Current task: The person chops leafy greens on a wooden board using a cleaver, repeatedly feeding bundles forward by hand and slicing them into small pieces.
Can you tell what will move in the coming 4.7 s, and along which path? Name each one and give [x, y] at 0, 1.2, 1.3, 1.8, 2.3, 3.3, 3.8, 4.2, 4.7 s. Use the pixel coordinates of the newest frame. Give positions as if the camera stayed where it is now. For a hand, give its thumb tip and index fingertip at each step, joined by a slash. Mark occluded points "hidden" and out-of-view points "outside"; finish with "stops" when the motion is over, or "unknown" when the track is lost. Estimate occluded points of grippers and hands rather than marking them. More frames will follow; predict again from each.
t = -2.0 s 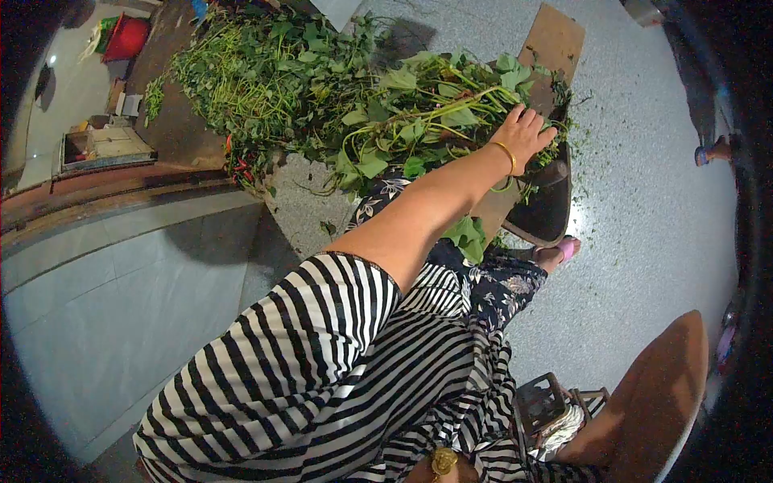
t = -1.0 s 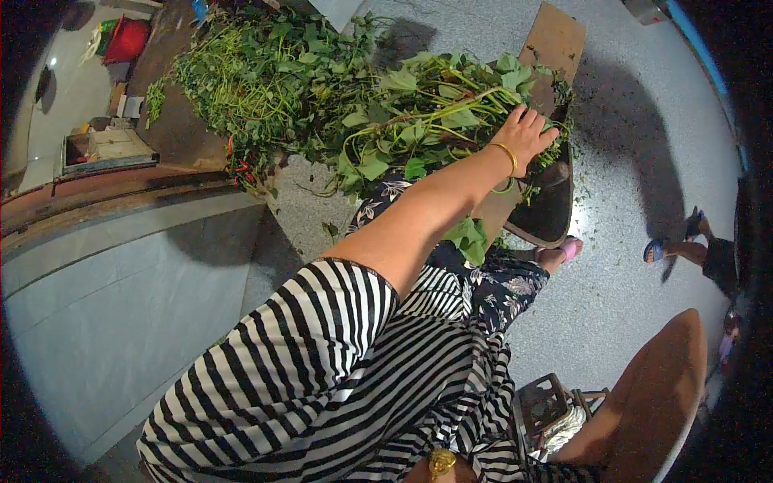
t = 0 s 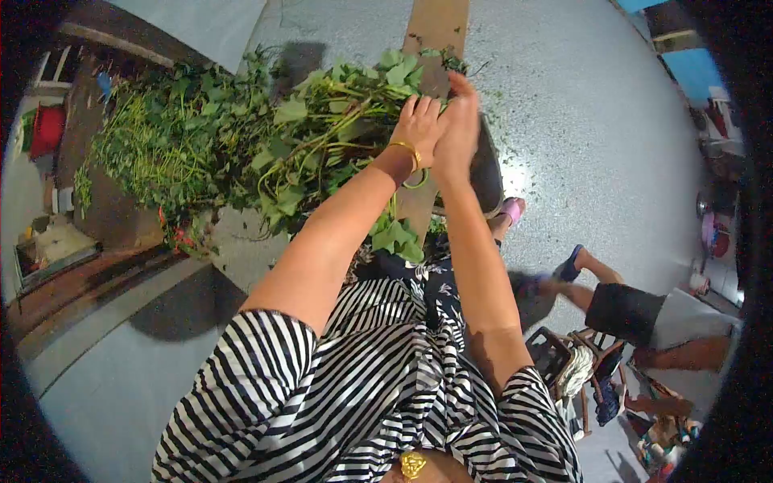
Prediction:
bundle of leafy green vines: [344, 133] [366, 114] [368, 113] [373, 119] [376, 114] [378, 114] [374, 119] [374, 108] [377, 112]
dark cleaver with handle: [462, 148] [462, 148] [462, 148] [502, 81] [492, 77] [493, 79] [499, 90] [482, 117] [496, 75]
left hand: [436, 143]/[448, 107] [401, 129]/[422, 90] [400, 133]/[424, 91] [414, 137]/[429, 96] [418, 127]/[430, 89] [429, 130]/[437, 92] [434, 150]/[448, 108] [437, 129]/[444, 96] [438, 137]/[453, 96]
right hand: [455, 97]/[444, 80] [455, 134]/[483, 114] [470, 151]/[493, 137] [523, 15]/[518, 27] [519, 9]/[513, 18] [526, 8]/[519, 20] [527, 20]/[519, 29] [516, 87]/[508, 97] [521, 5]/[512, 14]

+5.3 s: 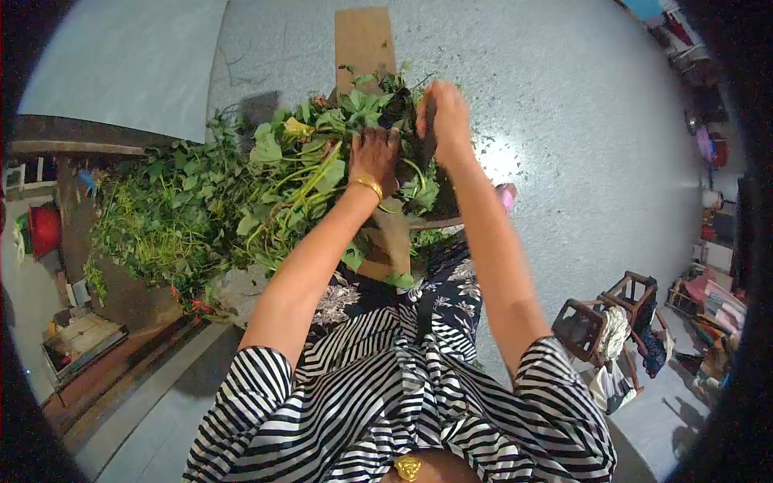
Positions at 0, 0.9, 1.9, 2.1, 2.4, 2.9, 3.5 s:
bundle of leafy green vines: [326, 171] [323, 156] [301, 162] [306, 154] [309, 160] [321, 166] [325, 166]
dark cleaver with handle: [417, 133] hidden [417, 147] [417, 147] [421, 122] [425, 105] [425, 82]
left hand: [389, 171]/[391, 130] [395, 137]/[396, 127] [351, 157]/[362, 110] [351, 156]/[369, 114] [366, 169]/[371, 115] [380, 160]/[372, 116] [383, 165]/[381, 117]
right hand: [435, 81]/[425, 93] [392, 146]/[400, 118] [372, 112]/[398, 101] [356, 142]/[377, 104] [415, 117]/[423, 108] [428, 36]/[429, 36] [416, 9]/[416, 15]

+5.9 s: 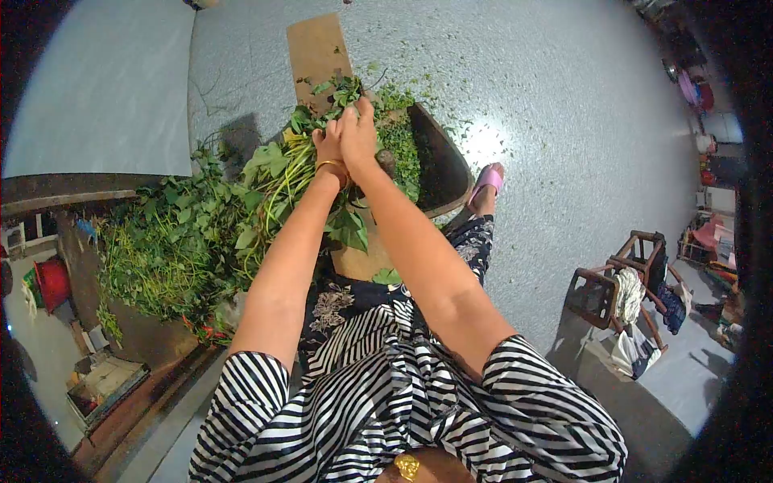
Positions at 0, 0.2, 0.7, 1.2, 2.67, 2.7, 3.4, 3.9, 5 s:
bundle of leafy green vines: [296, 169] [290, 177] [275, 187] [278, 181] [297, 180] [298, 183] [298, 180] [297, 192] [297, 177]
dark cleaver with handle: [384, 157] [384, 157] [384, 157] [384, 157] [384, 96] [382, 106] [382, 82] [385, 87] [380, 108]
left hand: [346, 145]/[342, 123] [358, 156]/[352, 120] [316, 162]/[319, 114] [333, 169]/[332, 142] [344, 161]/[335, 123] [340, 157]/[334, 122] [345, 158]/[340, 128] [356, 170]/[348, 135] [356, 148]/[348, 124]
right hand: [340, 112]/[355, 97] [346, 103]/[360, 96] [321, 126]/[342, 107] [310, 121]/[337, 117] [359, 23]/[364, 34] [363, 40]/[369, 51] [355, 12]/[357, 21] [355, 17]/[358, 26] [365, 39]/[368, 48]

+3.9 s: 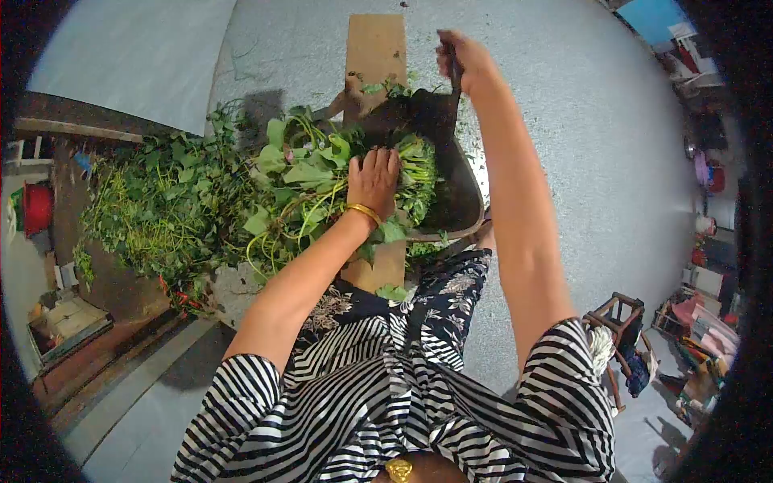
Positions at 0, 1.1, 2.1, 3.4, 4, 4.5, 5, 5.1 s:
bundle of leafy green vines: [324, 187] [327, 172] [327, 168] [327, 175] [320, 176] [320, 179] [330, 180] [327, 175]
dark cleaver with handle: [440, 109] [432, 129] [422, 144] [434, 112] [419, 153] [423, 136] [434, 100] [432, 108]
left hand: [388, 181]/[391, 144] [393, 159]/[392, 133] [399, 164]/[396, 137] [393, 193]/[375, 127] [382, 168]/[381, 137] [390, 182]/[386, 137] [390, 188]/[392, 141] [392, 182]/[392, 133]
right hand: [437, 32]/[437, 42] [447, 59]/[445, 69] [425, 141]/[425, 144] [439, 32]/[439, 43] [429, 118]/[430, 127] [444, 88]/[446, 101] [436, 18]/[435, 33] [438, 26]/[437, 39]

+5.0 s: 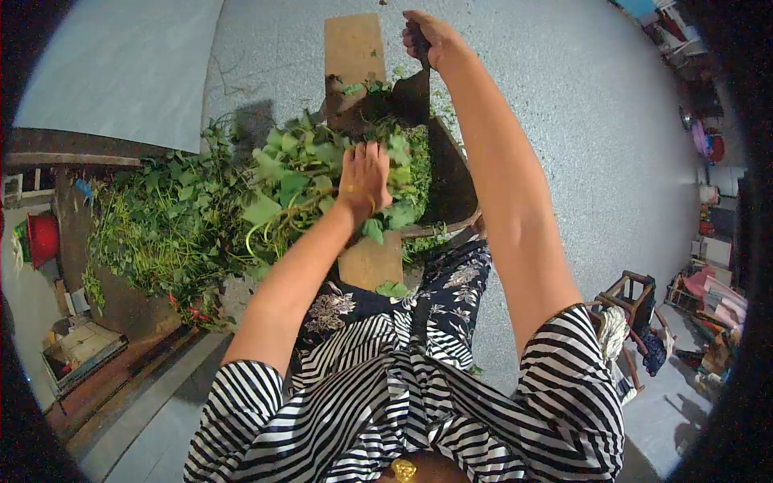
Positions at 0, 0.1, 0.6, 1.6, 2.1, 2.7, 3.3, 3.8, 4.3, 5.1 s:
bundle of leafy green vines: [320, 184] [317, 180] [317, 187] [318, 178] [309, 190] [314, 170] [315, 179] [314, 166] [321, 173] [324, 172]
dark cleaver with handle: [414, 94] [413, 102] [413, 120] [409, 113] [406, 139] [411, 118] [411, 129] [400, 143] [414, 94] [413, 101]
left hand: [380, 186]/[377, 139] [382, 180]/[377, 131] [386, 186]/[382, 144] [389, 167]/[382, 133] [383, 206]/[383, 143] [352, 172]/[360, 123] [358, 177]/[364, 140] [364, 161]/[365, 131] [368, 174]/[371, 135] [373, 162]/[372, 138]
right hand: [404, 12]/[405, 27] [406, 19]/[408, 33] [412, 46]/[412, 60] [409, 31]/[408, 42] [422, 84]/[423, 88] [412, 45]/[411, 51] [417, 58]/[416, 74] [404, 137]/[406, 147] [405, 12]/[406, 27] [408, 17]/[405, 30]

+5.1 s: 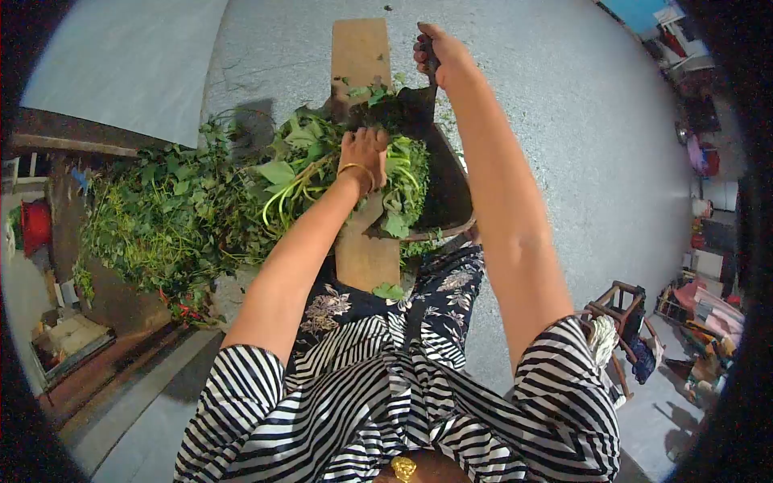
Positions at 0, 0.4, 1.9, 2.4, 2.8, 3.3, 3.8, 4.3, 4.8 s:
bundle of leafy green vines: [326, 171] [317, 171] [322, 179] [325, 169] [318, 170] [312, 183] [313, 134] [315, 168] [312, 188]
dark cleaver with handle: [419, 105] [409, 145] [416, 128] [413, 136] [412, 137] [420, 130] [421, 112] [418, 106] [421, 119]
left hand: [375, 163]/[376, 139] [379, 166]/[381, 139] [384, 178]/[389, 146] [388, 172]/[387, 124] [380, 200]/[370, 131] [366, 183]/[366, 142] [366, 133]/[363, 97] [376, 168]/[378, 133] [382, 192]/[385, 152]
right hand: [419, 24]/[416, 36] [416, 131]/[412, 142] [428, 59]/[423, 77] [433, 68]/[429, 81] [435, 80]/[431, 91] [432, 56]/[427, 70] [429, 34]/[426, 51] [424, 25]/[420, 42] [427, 41]/[425, 61]

